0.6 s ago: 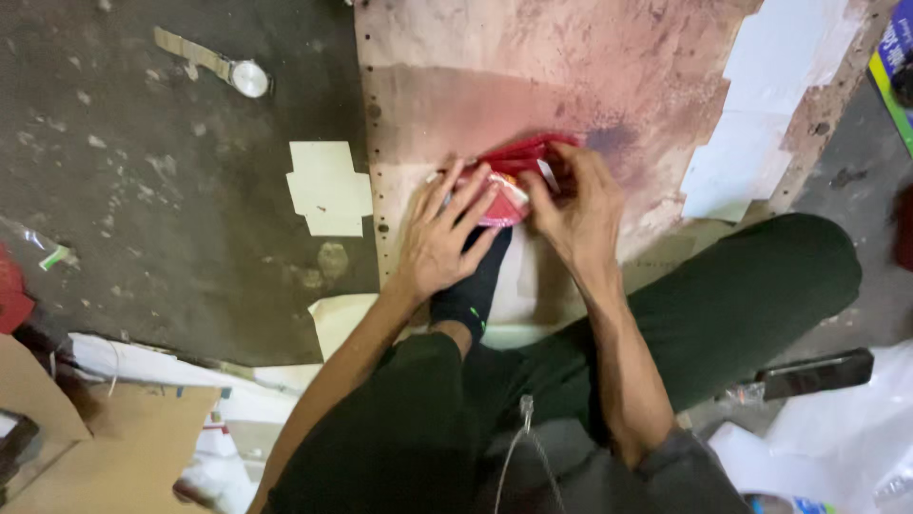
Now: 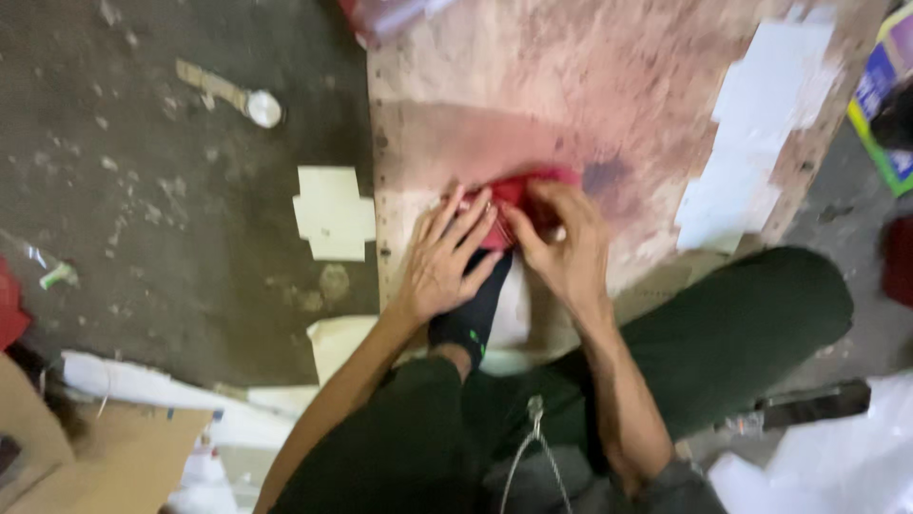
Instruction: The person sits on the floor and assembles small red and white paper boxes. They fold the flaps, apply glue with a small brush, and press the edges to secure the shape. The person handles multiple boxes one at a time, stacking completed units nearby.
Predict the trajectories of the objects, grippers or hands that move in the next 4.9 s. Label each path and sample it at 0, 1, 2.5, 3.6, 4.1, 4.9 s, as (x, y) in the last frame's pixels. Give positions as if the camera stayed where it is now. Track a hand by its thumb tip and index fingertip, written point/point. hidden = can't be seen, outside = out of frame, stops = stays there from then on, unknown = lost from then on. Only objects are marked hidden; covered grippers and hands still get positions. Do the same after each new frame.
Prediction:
left hand: (497, 251)/(493, 201) (492, 249)/(489, 203) (486, 251)/(481, 209) (485, 250)/(475, 206) (486, 246)/(472, 199) (483, 246)/(467, 201)
right hand: (518, 202)/(539, 181) (512, 210)/(535, 186) (503, 206)/(525, 180) (519, 187)/(529, 164) (515, 186)/(517, 160) (497, 197)/(510, 165)

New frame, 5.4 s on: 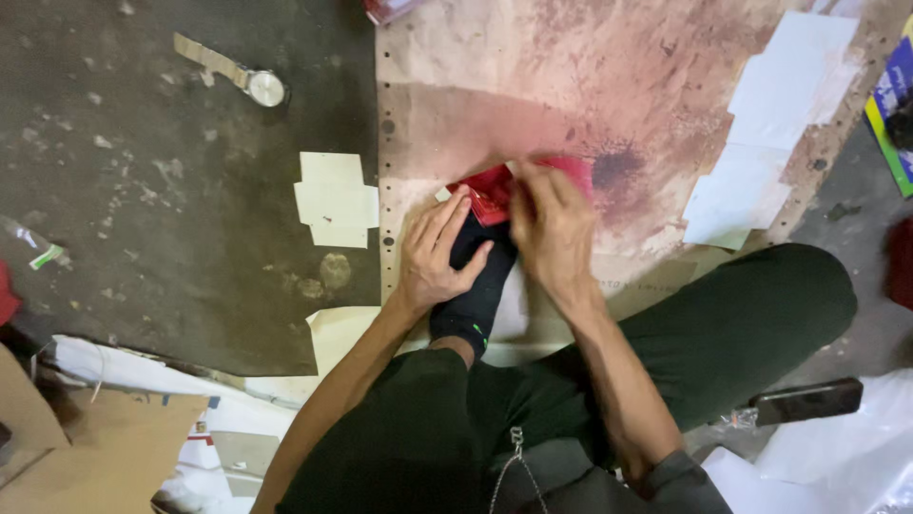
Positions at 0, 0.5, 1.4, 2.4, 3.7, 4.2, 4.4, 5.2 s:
stack of red paper box blanks: (516, 187) (518, 197) (531, 180) (547, 208) (549, 186) (542, 208) (533, 199) (541, 192)
left hand: (486, 245)/(466, 201) (481, 244)/(469, 206) (498, 170)/(494, 154) (524, 196)/(528, 180) (524, 223)/(553, 147) (540, 241)/(524, 147) (527, 195)/(524, 156) (548, 224)/(540, 183)
right hand: (513, 183)/(516, 156) (511, 187)/(513, 159) (501, 212)/(509, 186) (572, 180)/(601, 141) (477, 272)/(548, 192) (592, 235)/(610, 150) (527, 248)/(585, 182) (543, 220)/(582, 158)

